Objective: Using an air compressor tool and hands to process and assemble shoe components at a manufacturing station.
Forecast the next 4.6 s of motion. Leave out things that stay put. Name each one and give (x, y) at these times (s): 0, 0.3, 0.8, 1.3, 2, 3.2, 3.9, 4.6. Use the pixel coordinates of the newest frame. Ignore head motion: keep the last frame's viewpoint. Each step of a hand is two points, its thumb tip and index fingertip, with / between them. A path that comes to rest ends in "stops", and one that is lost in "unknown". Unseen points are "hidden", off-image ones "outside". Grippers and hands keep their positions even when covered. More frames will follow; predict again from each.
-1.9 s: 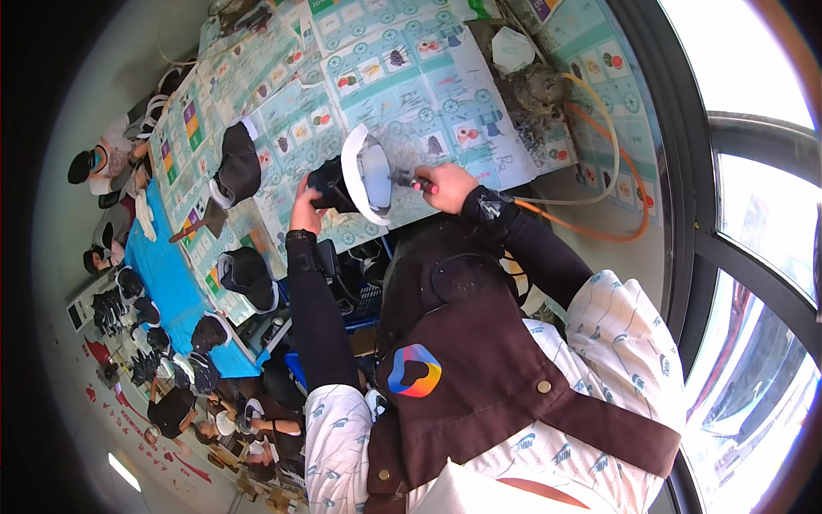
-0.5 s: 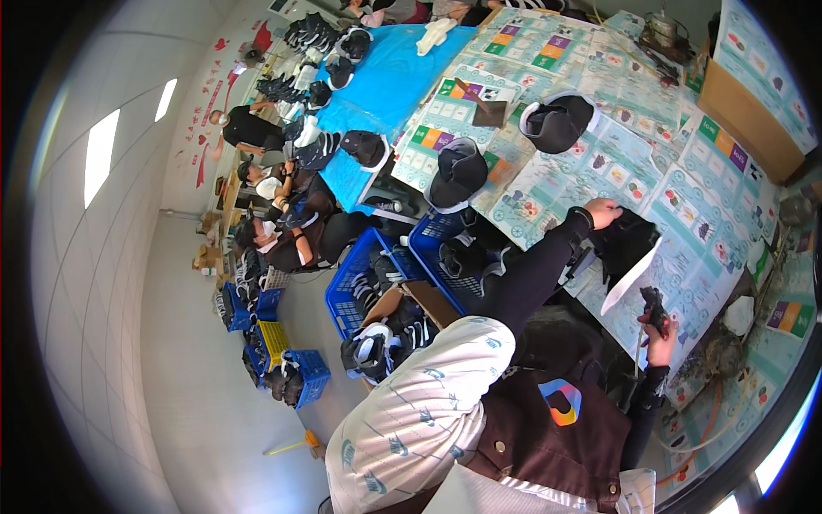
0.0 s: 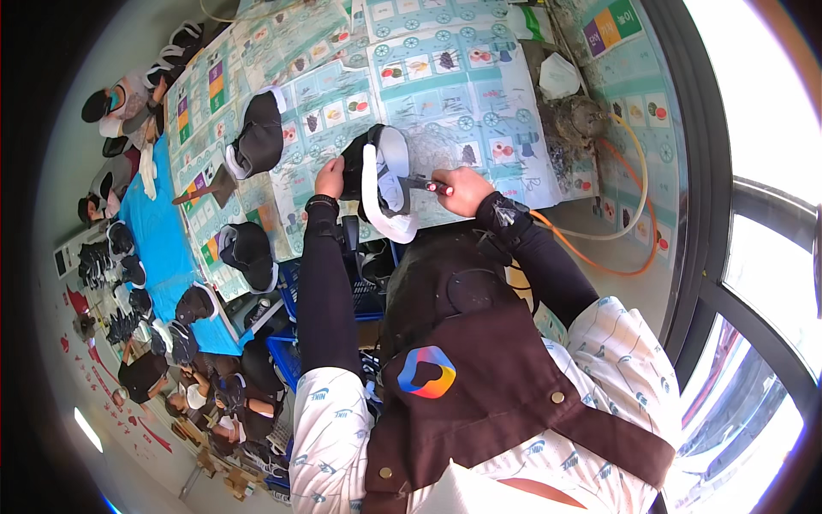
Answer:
black shoe upper with white edge: (376, 177) (378, 179) (379, 183) (379, 187) (380, 195) (379, 196) (387, 201) (352, 207)
air spray gun with red knob: (429, 185) (431, 184) (435, 173) (440, 178) (433, 200) (439, 204) (472, 177) (485, 169)
left hand: (341, 152)/(342, 157) (342, 154)/(341, 161) (342, 158)/(341, 162) (343, 165)/(342, 171) (339, 178)/(338, 183) (340, 175)/(338, 180) (378, 180)/(378, 175) (316, 216)/(309, 208)
right hand: (441, 185)/(436, 179) (444, 185)/(439, 180) (446, 178)/(443, 171) (450, 182)/(445, 174) (439, 200)/(433, 195) (448, 213)/(445, 211) (472, 192)/(472, 185) (490, 184)/(489, 176)

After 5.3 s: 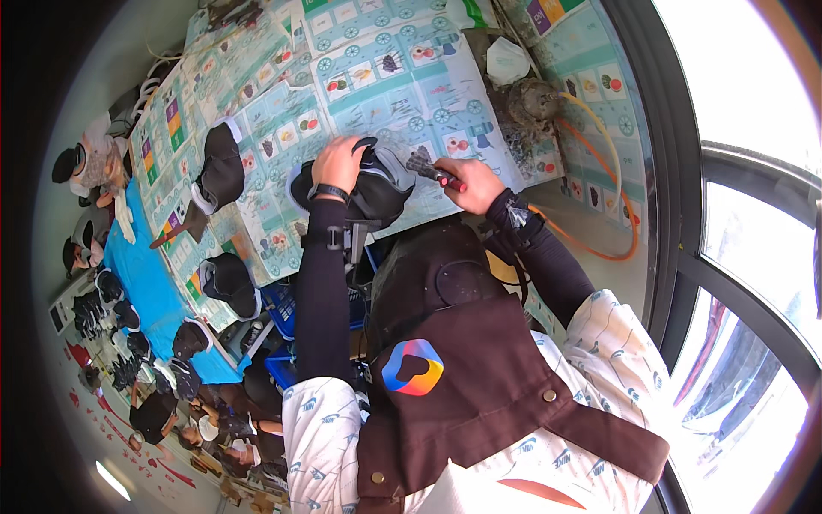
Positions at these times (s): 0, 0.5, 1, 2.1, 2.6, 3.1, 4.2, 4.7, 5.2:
black shoe upper with white edge: (363, 186) (360, 189) (360, 189) (308, 148) (299, 170) (302, 200) (289, 207) (313, 213) (312, 209)
air spray gun with red knob: (437, 173) (419, 172) (425, 184) (386, 178) (385, 185) (382, 195) (404, 172) (458, 158) (458, 158)
left hand: (365, 142)/(358, 137) (363, 145)/(357, 140) (366, 144)/(360, 140) (351, 144)/(346, 134) (331, 172)/(325, 159) (331, 216)/(319, 202) (304, 213)/(293, 208) (277, 248)/(273, 233) (283, 263)/(276, 242)
right hand: (448, 180)/(438, 167) (436, 174)/(427, 166) (441, 182)/(433, 175) (398, 180)/(396, 175) (394, 187)/(393, 183) (391, 199)/(389, 191) (412, 182)/(413, 165) (348, 198)/(359, 167) (347, 163)/(355, 151)

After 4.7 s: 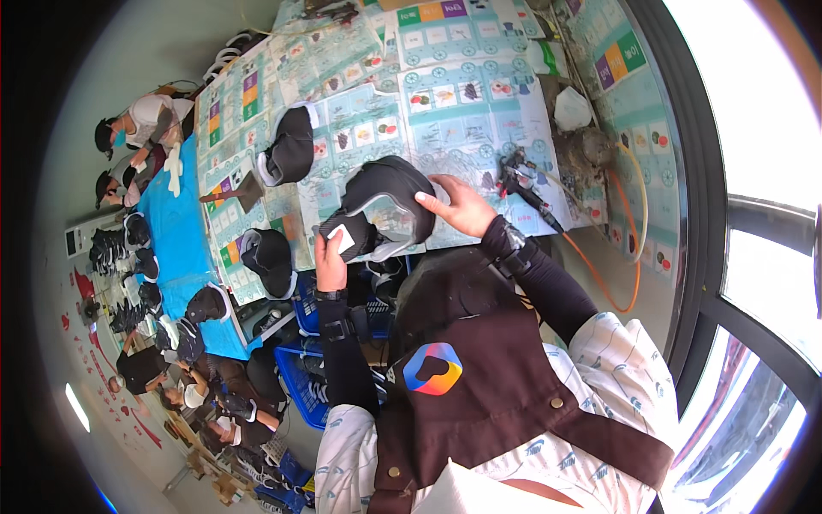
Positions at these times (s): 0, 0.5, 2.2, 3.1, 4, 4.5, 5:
black shoe upper with white edge: (381, 206) (373, 207) (383, 182) (381, 175) (377, 175) (385, 173) (392, 182)
air spray gun with red knob: (523, 188) (523, 188) (463, 193) (487, 181) (489, 201) (479, 213) (489, 196)
left hand: (336, 231)/(335, 216) (336, 248)/(334, 227) (344, 187)/(349, 188) (338, 187)/(341, 185) (326, 184)/(328, 175) (343, 168)/(343, 158) (356, 173)/(354, 166)
right hand: (423, 197)/(433, 175) (425, 168)/(432, 160) (471, 203)/(467, 192) (497, 194)/(493, 183) (506, 203)/(495, 195) (498, 215)/(485, 207) (506, 203)/(492, 193)

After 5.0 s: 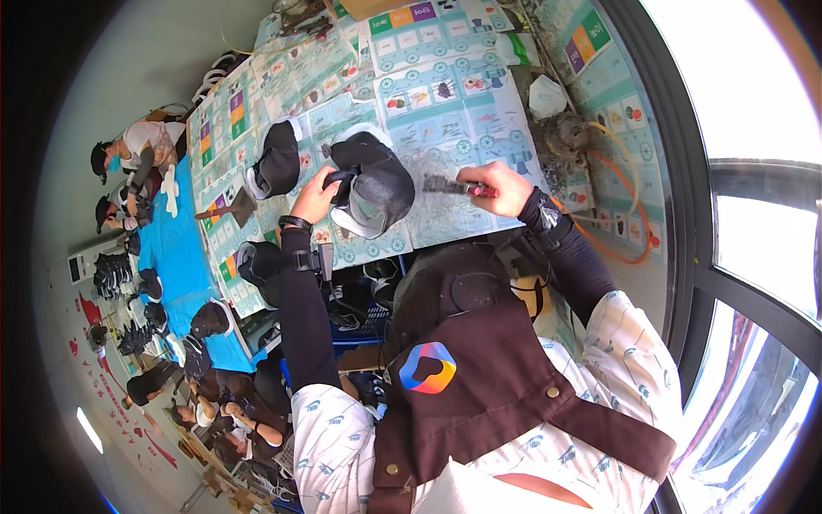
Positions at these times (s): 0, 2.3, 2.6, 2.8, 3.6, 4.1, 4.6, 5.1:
black shoe upper with white edge: (370, 184) (213, 321) stops
air spray gun with red knob: (462, 188) hidden hidden hidden hidden hidden (508, 163) (508, 163)
black shoe upper with white edge: hidden (312, 289) (312, 289) (312, 289) (306, 288) (283, 345) (337, 294) (395, 252)
left hand: (337, 179)/(335, 173) (221, 366)/(219, 363) (419, 326)/(424, 328) (424, 323)/(427, 326) (321, 274)/(320, 274) (294, 349)/(293, 348) (316, 267)/(310, 263) (377, 235)/(371, 228)
right hand: (479, 193)/(464, 184) (410, 199)/(415, 186) (337, 243)/(353, 234) (344, 255)/(352, 246) (382, 251)/(388, 245) (354, 271)/(351, 264) (376, 247)/(337, 237) (412, 209)/(403, 192)

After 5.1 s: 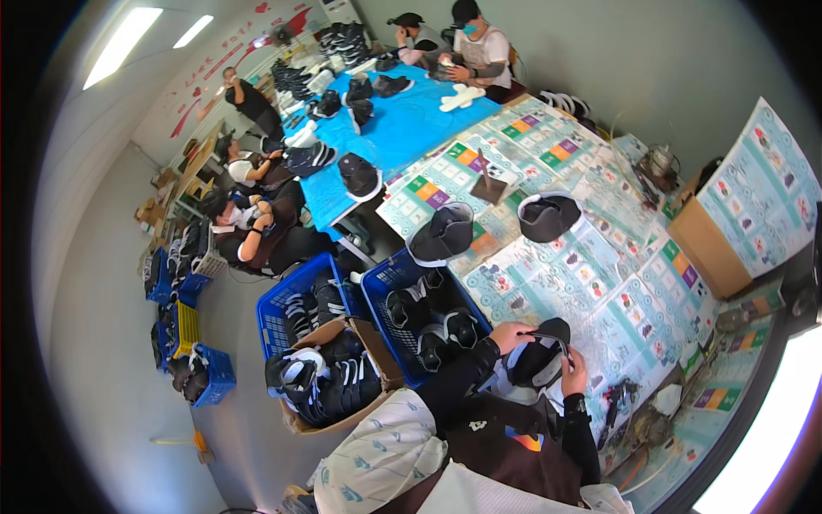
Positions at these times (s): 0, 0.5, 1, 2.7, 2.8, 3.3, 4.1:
air spray gun with red knob: (615, 402) (615, 402) (615, 402) (615, 402) (615, 402) (615, 402) (584, 378)
black shoe upper with white edge: (537, 360) (538, 354) (537, 352) (579, 312) (582, 329) (564, 333) (567, 332)
left hand: (534, 336)/(535, 327) (530, 330)/(533, 324) (528, 330)/(530, 326) (560, 310)/(567, 313) (554, 300)/(562, 300) (551, 307)/(547, 293) (556, 307)/(555, 293)
right hand: (563, 354)/(572, 341) (559, 349)/(562, 348) (559, 347)/(563, 345) (585, 347)/(583, 351) (581, 357)/(576, 359) (563, 374)/(559, 379) (586, 389)/(586, 381)

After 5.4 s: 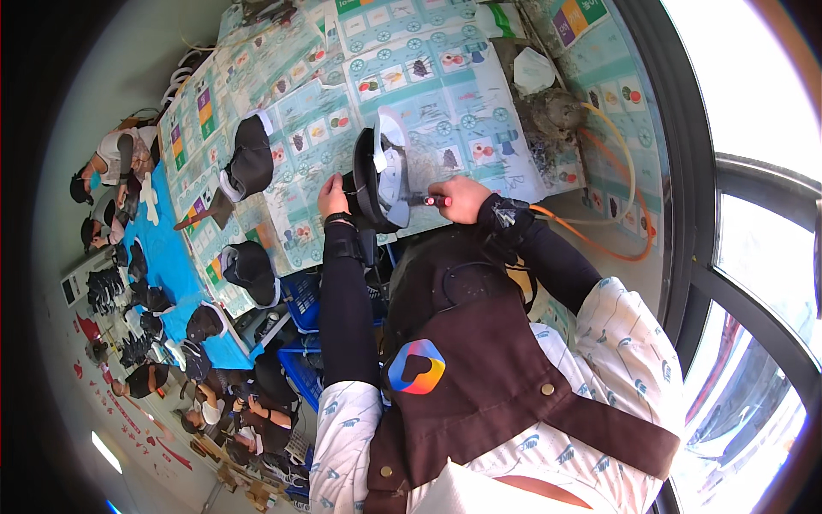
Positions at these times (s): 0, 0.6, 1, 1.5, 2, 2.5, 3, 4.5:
air spray gun with red knob: (428, 200) (442, 191) (430, 188) (430, 193) (437, 195) (445, 193) (432, 194) (413, 200)
black shoe upper with white edge: (379, 177) (380, 180) (365, 162) (373, 191) (374, 195) (389, 195) (364, 204) (365, 215)
left hand: (337, 170)/(335, 171) (341, 177)/(343, 183) (326, 178)/(324, 168) (333, 208)/(333, 184) (333, 212)/(331, 186) (353, 171)/(350, 185) (334, 182)/(326, 191) (328, 202)/(325, 202)
right hand: (442, 201)/(435, 196) (454, 203)/(449, 197) (441, 189)/(432, 182) (447, 195)/(437, 189) (452, 203)/(443, 194) (457, 199)/(447, 191) (443, 198)/(433, 189) (424, 204)/(417, 198)

